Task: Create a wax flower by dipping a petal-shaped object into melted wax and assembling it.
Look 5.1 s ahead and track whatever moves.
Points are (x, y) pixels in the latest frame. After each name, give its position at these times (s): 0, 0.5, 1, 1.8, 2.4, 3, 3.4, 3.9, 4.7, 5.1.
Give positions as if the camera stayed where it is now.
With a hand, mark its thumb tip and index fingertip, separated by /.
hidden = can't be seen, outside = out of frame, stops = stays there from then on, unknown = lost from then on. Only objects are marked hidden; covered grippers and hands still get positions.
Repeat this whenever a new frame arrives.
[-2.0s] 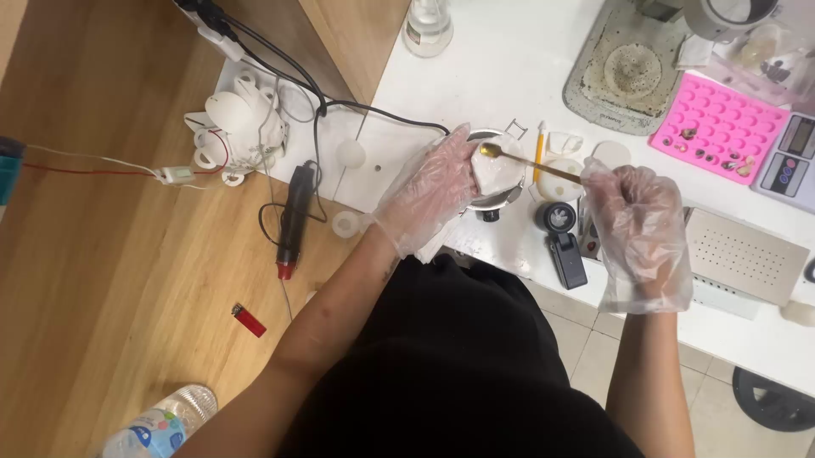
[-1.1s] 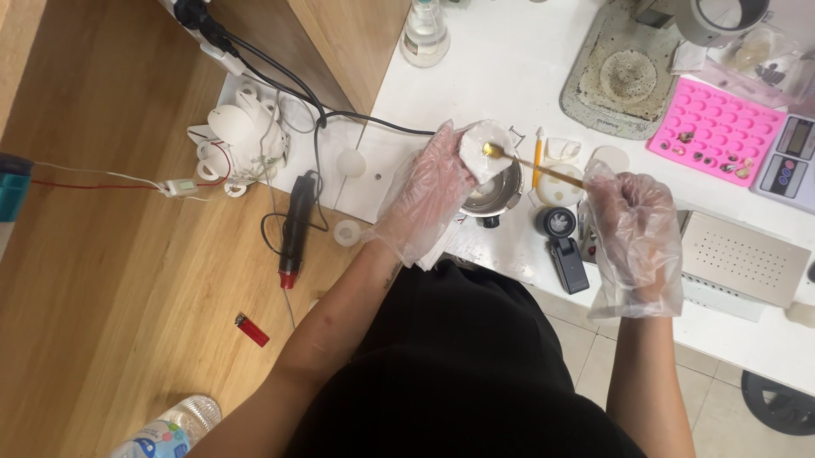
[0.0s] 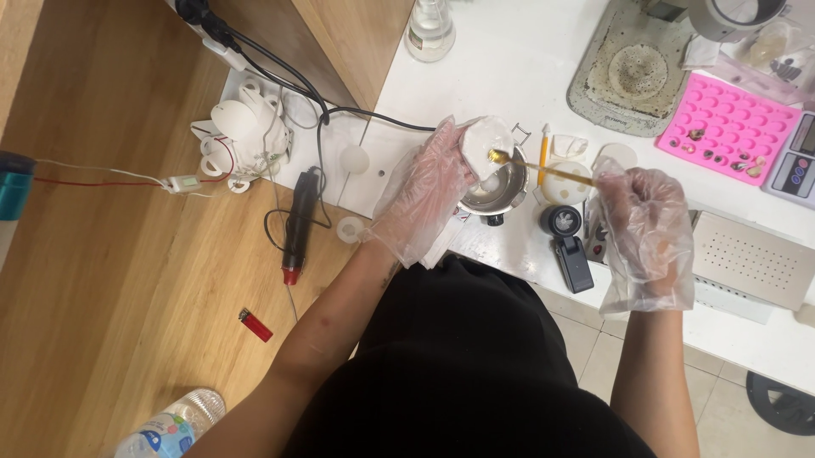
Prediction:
long gold spoon: (545, 169) (552, 171) (520, 181) (536, 174) (538, 174) (543, 165) (517, 178) (528, 175) (525, 178) (535, 173)
white petal mold base: (486, 146) (475, 151) (452, 164) (471, 157) (479, 177) (466, 176) (456, 178) (473, 183) (481, 188) (478, 178)
left hand: (449, 116)/(486, 124) (440, 123)/(471, 131) (417, 148)/(452, 149) (441, 127)/(471, 132) (434, 163)/(453, 144) (444, 146)/(460, 151) (432, 147)/(456, 148) (441, 154)/(462, 149) (442, 162)/(466, 148) (443, 153)/(464, 147)
right hand: (603, 174)/(607, 207) (607, 177)/(609, 204) (546, 176)/(548, 202) (582, 180)/(584, 214) (588, 176)/(596, 212) (584, 170)/(580, 194) (544, 172)/(544, 194) (573, 181)/(576, 214) (569, 182)/(580, 219) (588, 179)/(587, 215)

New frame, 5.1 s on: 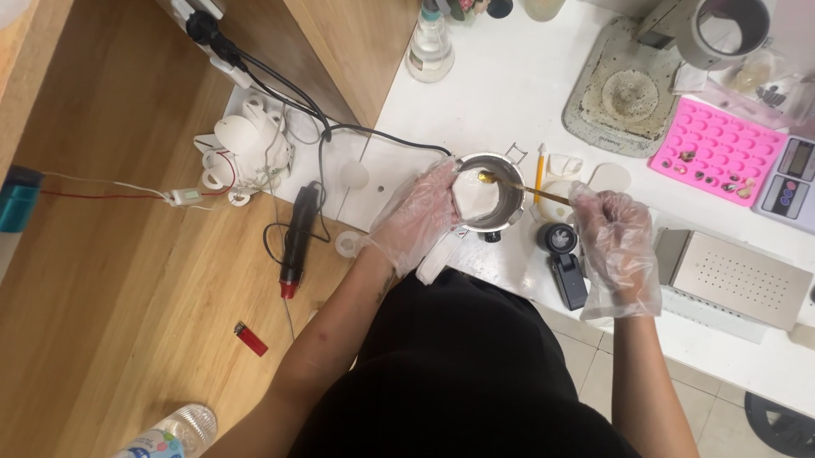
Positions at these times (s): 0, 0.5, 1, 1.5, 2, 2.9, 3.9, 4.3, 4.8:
long gold spoon: (530, 190) (522, 195) (530, 185) (515, 189) (509, 197) (544, 174) (523, 206) stops
white petal mold base: (475, 193) (471, 189) (473, 189) (474, 188) (475, 182) (471, 184) (493, 172) (500, 163) (518, 181)
left hand: (441, 169)/(461, 164) (441, 165)/(463, 164) (443, 160)/(460, 169) (442, 158)/(467, 166) (437, 156)/(476, 160) (442, 151)/(477, 165) (458, 141)/(490, 154) (447, 153)/(493, 142) (466, 178)/(510, 157)
right hand: (580, 196)/(581, 230) (569, 199)/(572, 231) (577, 193)/(579, 227) (558, 194)/(559, 227) (549, 202)/(558, 233) (587, 184)/(582, 217) (618, 173)/(628, 177) (609, 168)/(621, 166) (603, 194)/(611, 181)

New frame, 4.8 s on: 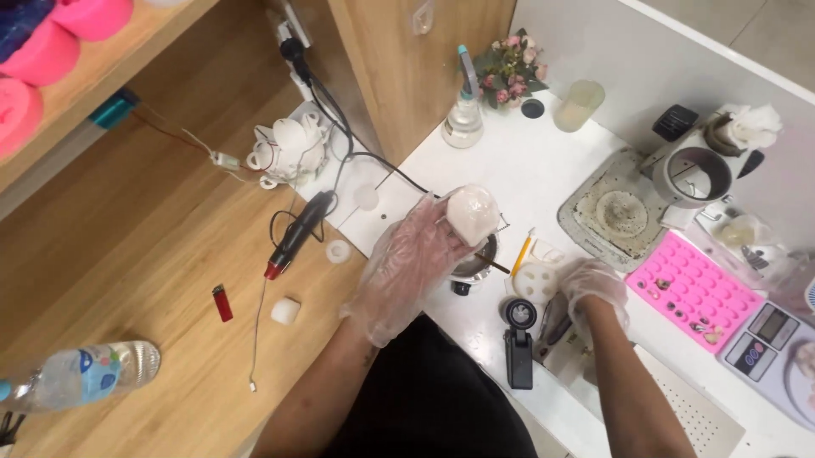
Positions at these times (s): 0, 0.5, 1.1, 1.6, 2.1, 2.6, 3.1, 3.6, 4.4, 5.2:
white petal mold base: (471, 214) (478, 225) (466, 236) (425, 227) (446, 242) (441, 244) (513, 284) (643, 365) hidden hidden
white petal mold lid: hidden (585, 232) (471, 230) (436, 223) (454, 236) (449, 237) (519, 279) (645, 361) hidden hidden
left hand: (425, 194)/(474, 196) (449, 199)/(485, 203) (452, 207)/(483, 222) (426, 222)/(450, 207) (444, 249)/(466, 218) (443, 251)/(464, 227) (513, 288)/(534, 265) (636, 364)/(662, 341) (633, 420)/(701, 396) (631, 395)/(683, 395)
right hand: (579, 285)/(590, 277) (549, 263)/(622, 192) (454, 268)/(519, 181) (452, 247)/(525, 203) (459, 259)/(479, 233) (455, 255)/(460, 235) (550, 302)/(580, 285) outside (673, 351)/(697, 353) (632, 352)/(683, 384)

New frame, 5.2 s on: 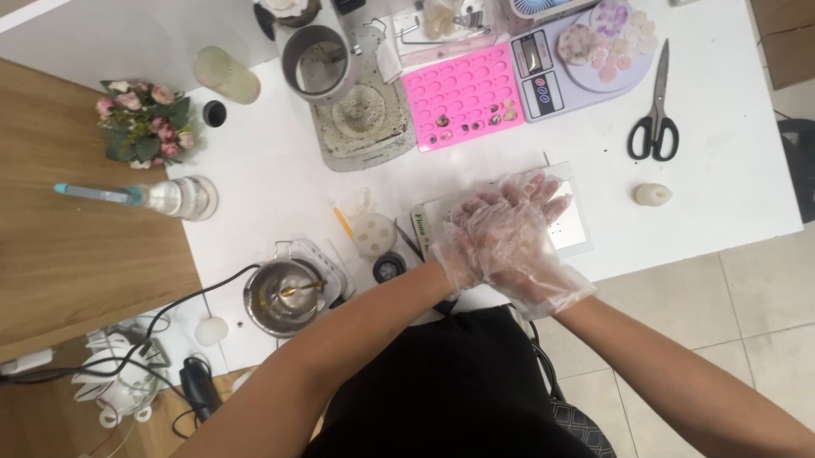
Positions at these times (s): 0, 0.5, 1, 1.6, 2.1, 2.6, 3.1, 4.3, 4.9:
white petal mold lid: hidden hidden hidden hidden (476, 248) hidden hidden (478, 236) (391, 213)
left hand: (531, 238)/(558, 198) (529, 241)/(552, 205) (536, 242)/(556, 206) (525, 253)/(544, 211) (476, 200)/(471, 154) (517, 256)/(526, 202) (515, 230)/(534, 189) (491, 255)/(481, 203) (366, 201)/(405, 183)
right hand: (503, 201)/(553, 188) (494, 199)/(542, 192) (554, 244)/(552, 195) (506, 228)/(527, 190) (657, 246)/(599, 208) (452, 234)/(450, 198) (445, 236)/(451, 202) (573, 240)/(554, 223) (575, 246)/(552, 234)

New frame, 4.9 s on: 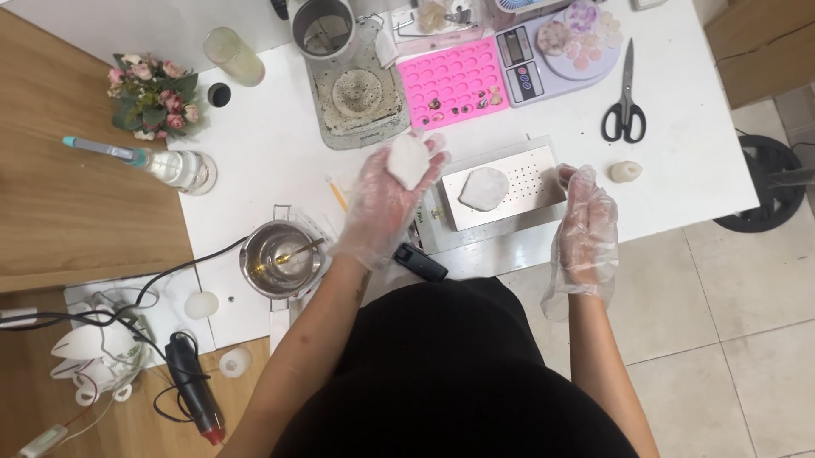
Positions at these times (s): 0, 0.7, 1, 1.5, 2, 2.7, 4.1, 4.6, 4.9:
white petal mold lid: (409, 160) (488, 183) (489, 186) (492, 186) hidden hidden (417, 175) (493, 197) (490, 194)
left hand: (386, 146)/(420, 135) (501, 206)/(499, 160) (504, 211)/(496, 158) (506, 226)/(493, 153) (522, 184)/(546, 137) (526, 190)/(550, 145) (422, 168)/(429, 153) (510, 222)/(509, 172) (480, 185)/(452, 149)
right hand: (583, 171)/(559, 174) (548, 161)/(533, 163) (551, 147)/(535, 148) (542, 156)/(537, 140) (500, 163)/(479, 125) (496, 122)/(481, 110) (572, 193)/(554, 199) (567, 186)/(551, 195) (505, 192)/(534, 181)

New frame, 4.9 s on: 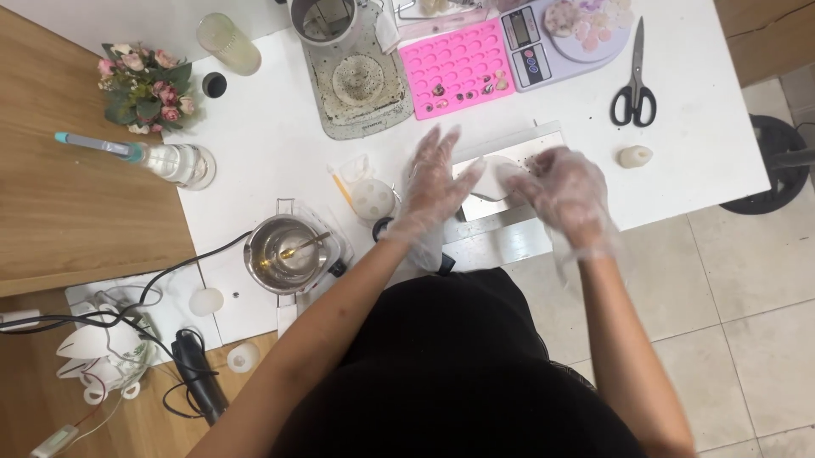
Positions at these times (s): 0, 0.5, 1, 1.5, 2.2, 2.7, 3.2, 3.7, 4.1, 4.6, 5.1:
white petal mold base: (493, 182) (493, 182) (493, 182) (493, 182) (493, 182) (500, 178) (500, 136) (531, 121) (522, 132) (460, 147) (371, 197)
white petal mold lid: (495, 176) (493, 176) (493, 175) (490, 175) (593, 137) (604, 153) (551, 156) (569, 173) (569, 173) hidden hidden
left hand: (485, 166)/(455, 129) (488, 188)/(467, 128) (490, 182)/(464, 137) (438, 178)/(413, 152) (456, 195)/(429, 161) (506, 212)/(496, 150) (517, 169)/(484, 96) (561, 164)/(501, 65) (541, 174)/(487, 76) (497, 186)/(414, 86) (447, 217)/(317, 145)
right hand: (511, 174)/(541, 162) (496, 172)/(527, 174) (496, 172)/(523, 169) (485, 202)/(497, 148) (603, 133)/(595, 107) (634, 145)/(604, 129) (535, 166)/(568, 133) (652, 94)/(600, 78) (645, 161)/(584, 76) (593, 155)/(541, 76) (483, 191)/(436, 128)

